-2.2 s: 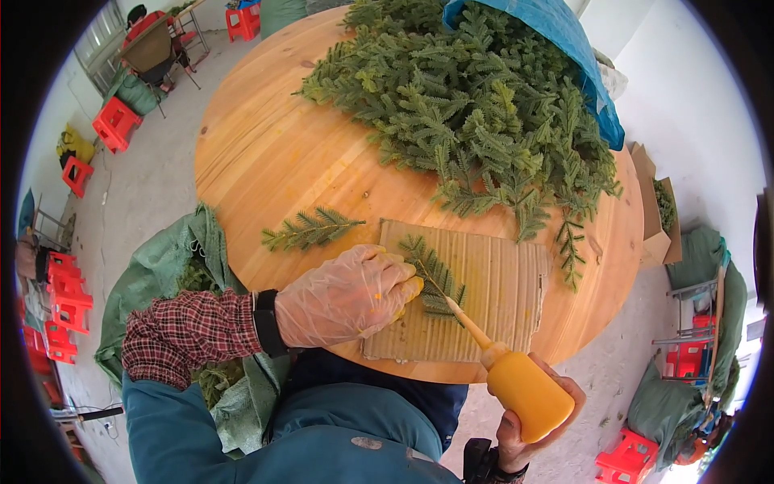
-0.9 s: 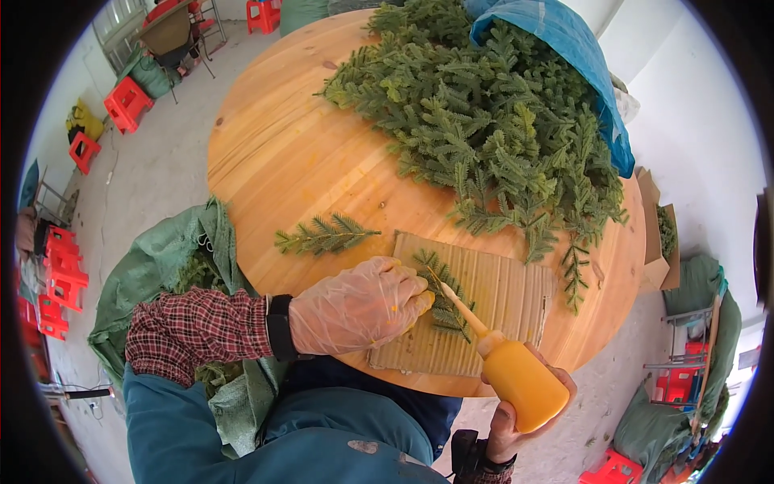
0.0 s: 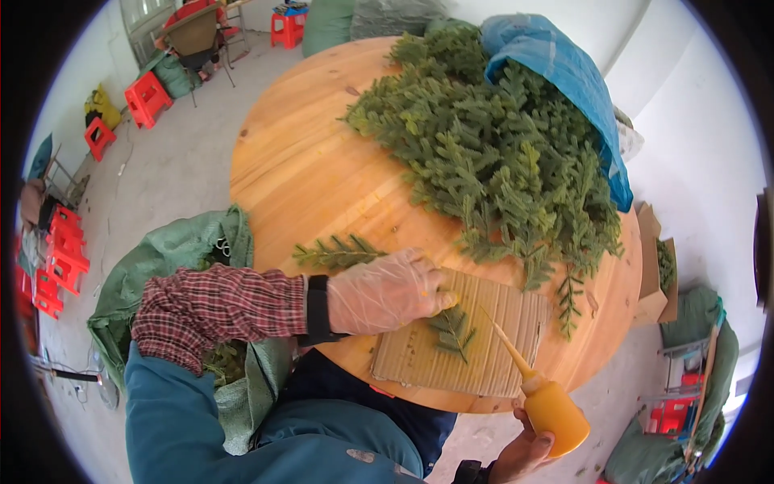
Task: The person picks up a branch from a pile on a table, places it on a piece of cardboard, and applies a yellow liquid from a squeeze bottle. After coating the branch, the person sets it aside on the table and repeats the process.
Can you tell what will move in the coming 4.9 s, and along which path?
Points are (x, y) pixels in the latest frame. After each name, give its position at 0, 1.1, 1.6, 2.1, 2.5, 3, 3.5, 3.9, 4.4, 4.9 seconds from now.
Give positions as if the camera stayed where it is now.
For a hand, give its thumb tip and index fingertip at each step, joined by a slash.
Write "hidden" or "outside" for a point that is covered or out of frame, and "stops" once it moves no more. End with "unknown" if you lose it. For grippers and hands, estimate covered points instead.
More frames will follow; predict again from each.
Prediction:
yellow squeeze bottle: (554, 414) (556, 404) (560, 418) (549, 424) (530, 406) (518, 388) (527, 407) (532, 424) (536, 443) (547, 443)
green fir sprig: (451, 327) (374, 217) stops
green fir sprig: hidden (350, 117) (440, 253) (456, 320) (448, 315) (448, 312) (447, 312) (449, 313) (451, 316) (467, 328)
left hand: (425, 305)/(444, 290) (328, 122)/(319, 117) (410, 268)/(402, 255) (413, 357)/(440, 332) (401, 350)/(427, 322) (404, 351)/(428, 320) (407, 351)/(427, 319) (406, 351)/(427, 319) (405, 351)/(428, 319) (427, 336)/(452, 305)
right hand: (540, 438)/(571, 407) (544, 423)/(572, 402) (551, 439)/(573, 415) (550, 446)/(567, 414) (525, 428)/(546, 395) (507, 406)/(539, 379) (513, 423)/(549, 398) (518, 441)/(555, 416) (526, 457)/(559, 431) (539, 465)/(565, 428)

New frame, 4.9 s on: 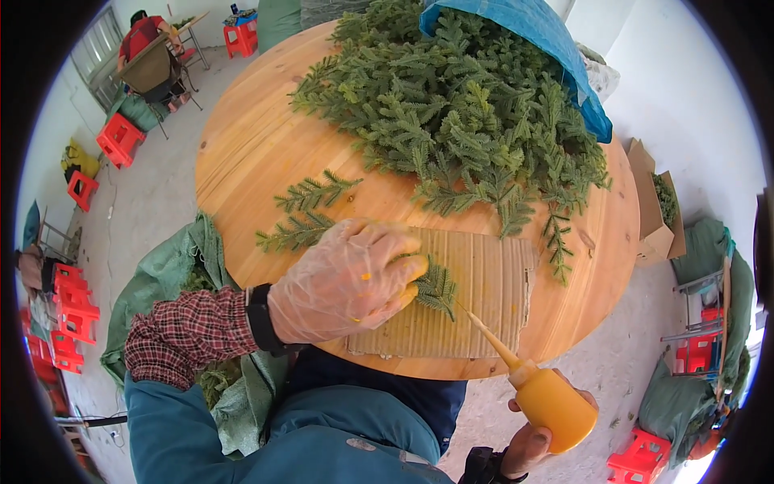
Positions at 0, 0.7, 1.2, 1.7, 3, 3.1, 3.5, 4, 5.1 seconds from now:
yellow squeeze bottle: (554, 405) (535, 387) (576, 382) (560, 360) (576, 375) (581, 379) (583, 380) (579, 374) (496, 361)
green fir sprig: (434, 287) (437, 288) (439, 298) (300, 188) (286, 194) stops
green fir sprig: hidden hidden hidden hidden (363, 105) (400, 130) (417, 230) (423, 278) (422, 269)
left hand: (396, 302)/(415, 265) (405, 299)/(425, 263) (413, 307)/(447, 276) (288, 217)/(291, 183) (326, 105)/(331, 99) (348, 134)/(355, 129) (368, 219)/(378, 193) (387, 257)/(416, 240) (381, 308)/(406, 281)
right hand: (544, 433)/(575, 385) (517, 410)/(564, 375) (581, 411)/(575, 364) (572, 381)/(562, 345) (587, 397)/(577, 362) (590, 401)/(579, 366) (595, 401)/(587, 368) (590, 395)/(583, 362) (460, 387)/(535, 349)

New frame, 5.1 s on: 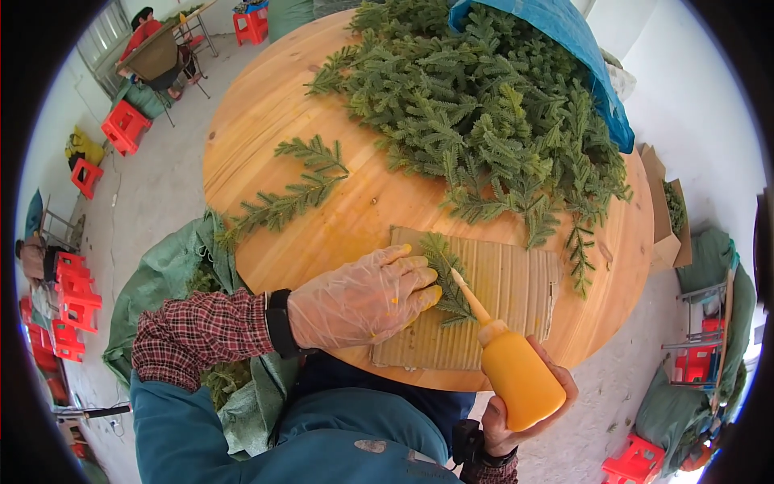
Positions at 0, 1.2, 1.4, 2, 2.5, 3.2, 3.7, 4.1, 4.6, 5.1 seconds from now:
yellow squeeze bottle: (520, 376) (505, 390) (499, 398) (498, 402) (513, 422) (537, 428) (580, 428) (579, 403) (574, 389) (574, 388)
green fir sprig: (447, 278) (452, 277) (452, 277) (453, 275) (453, 276) (452, 278) (446, 293) (377, 225) (344, 184) (344, 184)
green fir sprig: (331, 71) (331, 71) (331, 71) (331, 71) (331, 71) (331, 71) (331, 71) (331, 71) (333, 74) (341, 53)
left hand: (404, 316)/(431, 290) (406, 319)/(433, 291) (407, 318)/(434, 290) (408, 319)/(433, 292) (405, 319)/(432, 293) (402, 318)/(433, 294) (427, 289)/(456, 264) (349, 233)/(373, 205) (304, 92)/(300, 89) (302, 68)/(292, 70)
right hand: (486, 403)/(556, 364) (458, 425)/(544, 381) (444, 426)/(535, 390) (442, 428)/(531, 400) (463, 448)/(547, 414) (508, 453)/(571, 414) (563, 457)/(591, 410) (571, 429)/(597, 392) (564, 416)/(594, 382) (562, 412)/(592, 381)

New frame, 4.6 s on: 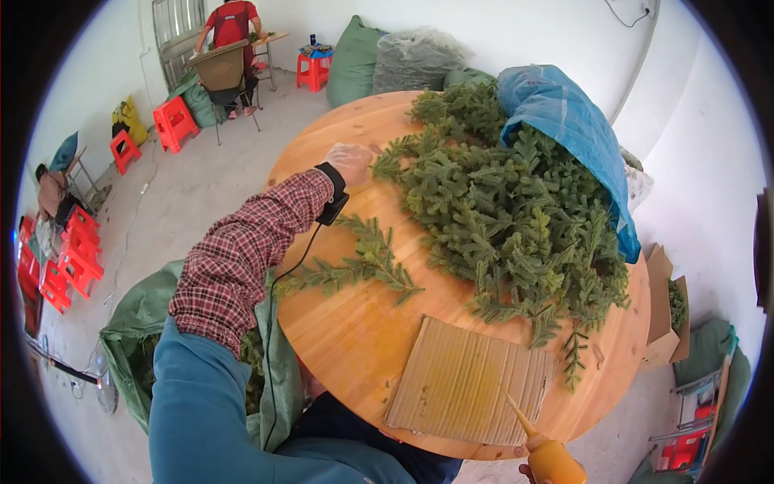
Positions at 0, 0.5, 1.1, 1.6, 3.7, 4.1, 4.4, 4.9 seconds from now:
yellow squeeze bottle: (554, 463) (554, 463) (569, 476) (559, 478) (540, 468) (538, 471) (537, 483) outside
green fir sprig: (393, 159) (410, 147) (465, 289) (478, 373) (480, 394) stops
left hand: (365, 169)/(361, 163) (375, 153)/(365, 150) (430, 298)/(429, 284) (418, 426)/(444, 416) (433, 414)/(470, 398) stops
right hand: (543, 483)/(573, 460) (541, 481)/(571, 459) outside/(581, 468) outside/(573, 462) (531, 482)/(558, 460) outside/(557, 464) outside/(552, 475) outside

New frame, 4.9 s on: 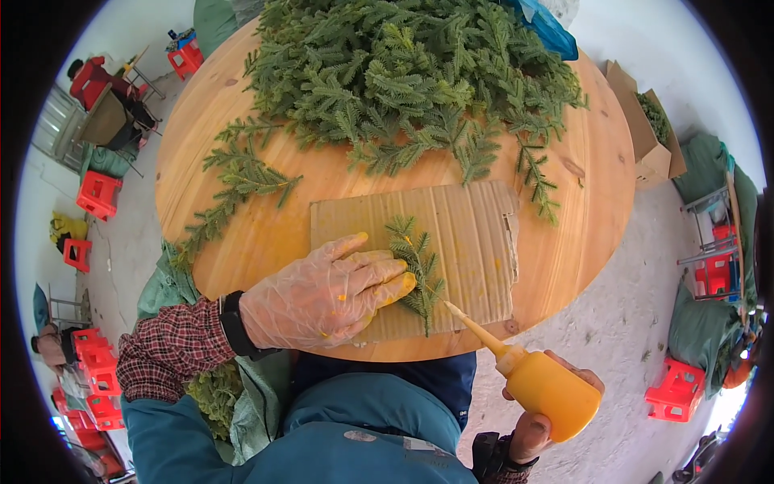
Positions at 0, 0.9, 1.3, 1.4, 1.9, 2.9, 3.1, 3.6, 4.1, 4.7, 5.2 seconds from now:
yellow squeeze bottle: (551, 392) (549, 386) (547, 408) (547, 410) (575, 402) (587, 365) (581, 359) (586, 385) (531, 360) (485, 337) (479, 362)
green fir sprig: (415, 270) (413, 268) (412, 269) (413, 269) (408, 290) (261, 209) stops
green fir sprig: (248, 129) (248, 129) (248, 129) (248, 129) (248, 129) (256, 120) (235, 147) (376, 261) (376, 258) (382, 252) (382, 249)
left hand: (368, 311)/(406, 281) (362, 309)/(402, 280) (357, 311)/(400, 282) (357, 311)/(400, 282) (380, 282)/(422, 257) (225, 131)/(225, 105) (211, 145)/(204, 112) (329, 271)/(351, 226) (338, 295)/(364, 267) (344, 296)/(372, 263) (347, 298)/(372, 265)
right hand: (539, 424)/(569, 364) (542, 420)/(560, 358) (538, 447)/(558, 377) (535, 446)/(561, 382) (570, 432)/(588, 382) (585, 401)/(600, 350) (578, 395)/(600, 342) (580, 418)/(594, 357) (517, 401)/(560, 328) (449, 373)/(532, 313) (434, 404)/(525, 335)

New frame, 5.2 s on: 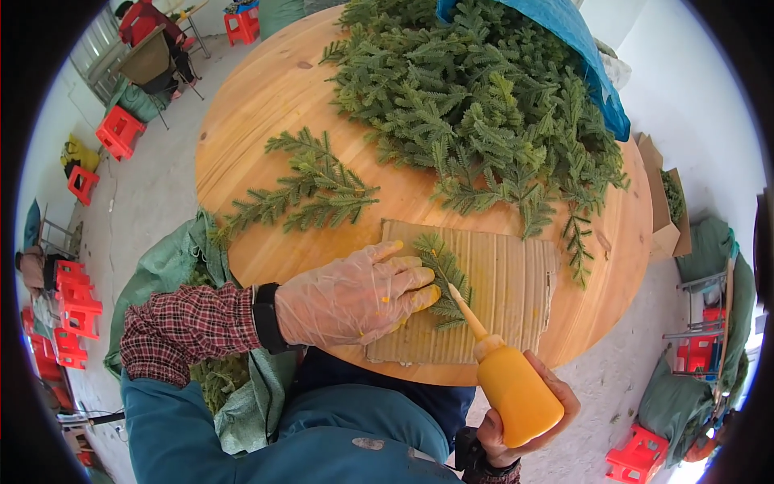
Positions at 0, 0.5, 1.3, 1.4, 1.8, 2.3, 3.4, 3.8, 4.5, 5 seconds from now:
yellow squeeze bottle: (518, 392) (517, 399) (529, 428) (532, 429) (547, 434) (574, 421) (581, 411) (579, 410) (583, 400) (581, 407)
green fir sprig: (443, 280) (444, 280) (447, 279) (447, 280) (447, 279) (432, 291) (333, 206) (301, 178) stops
green fir sprig: hidden hidden hidden hidden hidden hidden (447, 102) (429, 257) (455, 297) (427, 306)
left hand: (396, 317)/(430, 291) (393, 319)/(429, 291) (390, 320)/(430, 293) (389, 320)/(429, 293) (390, 317)/(434, 290) (393, 279)/(426, 250) (427, 109)/(432, 93) (409, 322)/(421, 301) (397, 300)/(422, 283) (364, 334)/(395, 320)
right hand: (481, 424)/(552, 375) (471, 434)/(550, 385) (495, 459)/(563, 411) (500, 457)/(565, 413) (531, 459)/(574, 413) (566, 447)/(589, 406) (572, 432)/(599, 398) (572, 429)/(593, 393) (577, 424)/(596, 377) (583, 428)/(602, 386)

